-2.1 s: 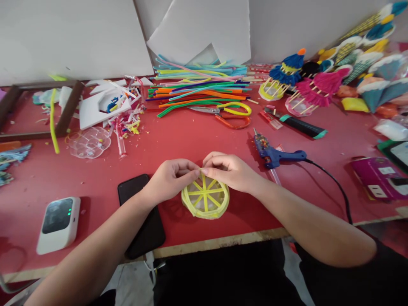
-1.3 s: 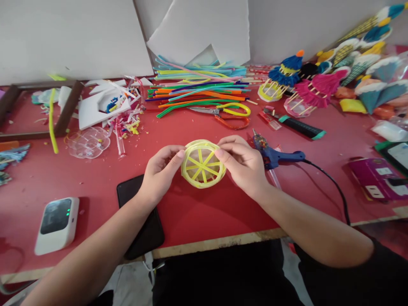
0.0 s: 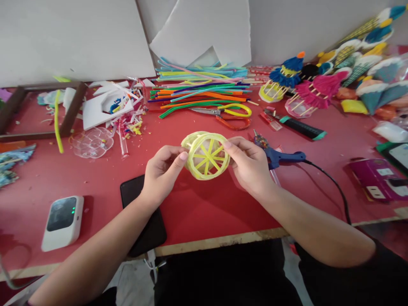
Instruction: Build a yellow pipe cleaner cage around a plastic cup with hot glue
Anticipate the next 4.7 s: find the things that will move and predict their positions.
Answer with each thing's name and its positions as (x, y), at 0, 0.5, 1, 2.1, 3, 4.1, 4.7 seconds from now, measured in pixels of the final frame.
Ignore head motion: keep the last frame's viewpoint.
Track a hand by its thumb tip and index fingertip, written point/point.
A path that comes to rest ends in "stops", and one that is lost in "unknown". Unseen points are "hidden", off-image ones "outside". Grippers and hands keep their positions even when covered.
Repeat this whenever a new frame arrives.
yellow pipe cleaner cage: (206, 156) (207, 162) (203, 153) (200, 154) (197, 172) (192, 176) (192, 176)
left hand: (187, 152)/(188, 157) (187, 155)/(187, 163) (195, 164)/(194, 152) (193, 165)/(195, 160) (182, 154)/(182, 155) (163, 108)/(164, 112) (191, 79)/(190, 61)
right hand: (224, 143)/(222, 153) (222, 151)/(222, 164) (214, 165)/(223, 174) (212, 167)/(212, 168) (207, 154)/(211, 166) (203, 80)/(203, 79) (205, 79)/(197, 80)

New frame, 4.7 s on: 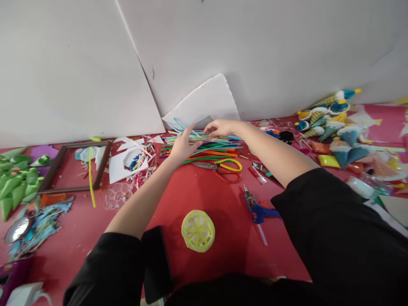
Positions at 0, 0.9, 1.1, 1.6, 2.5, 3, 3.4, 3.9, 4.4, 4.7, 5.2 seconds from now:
short pale yellow pipe cleaner: hidden hidden (201, 169) (198, 185) (193, 187) stops
long pale yellow pipe cleaner: hidden hidden hidden hidden hidden (185, 164) (180, 146) (194, 172) (204, 181) stops
long pale yellow pipe cleaner: hidden hidden hidden hidden (203, 139) (199, 128) (158, 108) (194, 172) (201, 188) stops
pink pipe cleaner: hidden (204, 143) (204, 143) (209, 120) (215, 124) hidden hidden hidden hidden hidden hidden
left hand: (198, 143)/(197, 130) (194, 153)/(202, 152) (191, 176)/(197, 176) (191, 188)/(193, 188) (180, 148)/(188, 140) (182, 163)/(188, 158) (169, 138)/(165, 109) (196, 176)/(194, 173) (208, 189)/(208, 182) (207, 183)/(205, 178) (200, 175)/(201, 170)
right hand: (208, 138)/(201, 137) (209, 135)/(209, 132) (209, 132)/(210, 126) (204, 139)/(206, 134) (197, 140)/(198, 141) (210, 123)/(210, 125) (206, 105)/(204, 111) (200, 135)/(202, 129) (200, 134)/(201, 130) (197, 135)/(197, 129) (198, 140)/(197, 138)

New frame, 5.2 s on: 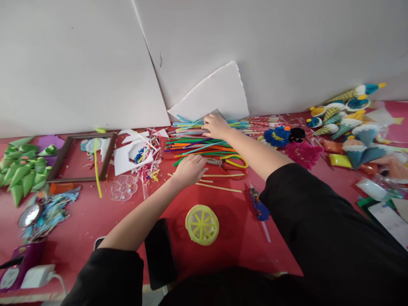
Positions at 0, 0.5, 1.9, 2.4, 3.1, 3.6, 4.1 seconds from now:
bunch of pale yellow pipe cleaners: hidden (197, 139) hidden (193, 148) (192, 150) (172, 144) (179, 148)
left hand: (205, 170)/(206, 165) (196, 154)/(193, 149) unknown

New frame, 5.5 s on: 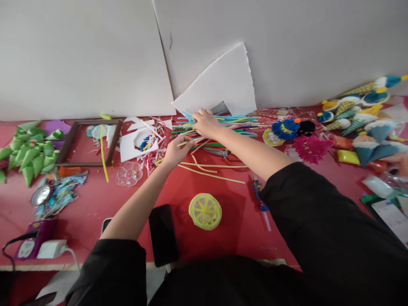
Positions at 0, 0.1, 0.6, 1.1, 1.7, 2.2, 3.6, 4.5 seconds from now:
bunch of pale yellow pipe cleaners: (186, 142) (180, 140) (174, 125) (161, 127) (204, 168) (213, 172) (216, 160) (219, 154)
left hand: (193, 141)/(192, 144) (186, 136)/(185, 141) (181, 120)/(181, 127) (135, 109)/(137, 126) (189, 161)/(191, 162) (195, 176)/(196, 176) (210, 168)/(208, 161) (210, 164)/(208, 136)
right hand: (194, 127)/(194, 132) (193, 125)/(193, 129) (183, 124)/(179, 121) (200, 133)/(204, 137) (211, 172)/(215, 163) (206, 170)/(202, 171) (208, 139)/(200, 134) (209, 127)/(203, 130)

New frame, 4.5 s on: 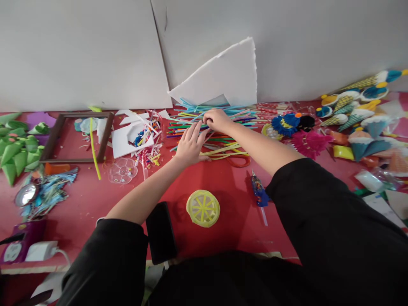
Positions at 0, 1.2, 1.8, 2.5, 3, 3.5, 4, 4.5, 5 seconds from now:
yellow pipe cleaner cage: (203, 208) (203, 208) (203, 208) (203, 208) (203, 208) (205, 207) (202, 194) (209, 200) (212, 221)
bright yellow pipe cleaner: hidden hidden (229, 80) (251, 65) (254, 64) (257, 62) (251, 149) (244, 201) (231, 205)
left hand: (208, 160)/(206, 131) (208, 157)/(204, 128) (206, 150)/(202, 125) (211, 139)/(211, 118) (203, 177)/(204, 177) (197, 197)/(197, 192) (192, 184)/(191, 179) (201, 198)/(197, 184) (207, 214)/(206, 201)
right hand: (207, 121)/(201, 125) (206, 119)/(204, 119) (230, 82)/(238, 66) (232, 74)/(240, 61) unknown

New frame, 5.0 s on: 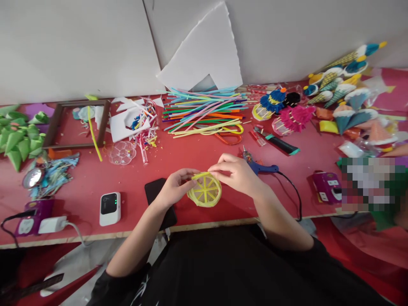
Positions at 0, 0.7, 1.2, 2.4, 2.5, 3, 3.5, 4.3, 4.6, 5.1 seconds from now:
yellow pipe cleaner cage: (205, 190) (205, 185) (205, 186) (207, 185) (206, 181) (201, 169) (200, 169) (207, 177) (205, 177) (209, 179)
bright yellow pipe cleaner: (220, 173) (223, 173) (230, 171) (230, 171) (227, 172) (225, 169) (220, 167) (223, 170) (222, 170) (223, 165)
right hand: (212, 172)/(207, 174) (211, 171)/(207, 175) (208, 169)/(204, 172) (208, 171)/(207, 174) (208, 170)/(207, 173) (211, 168)/(217, 172) (211, 172)/(212, 166) (210, 169)/(209, 170) (211, 169)/(209, 169) (216, 164)/(218, 167)

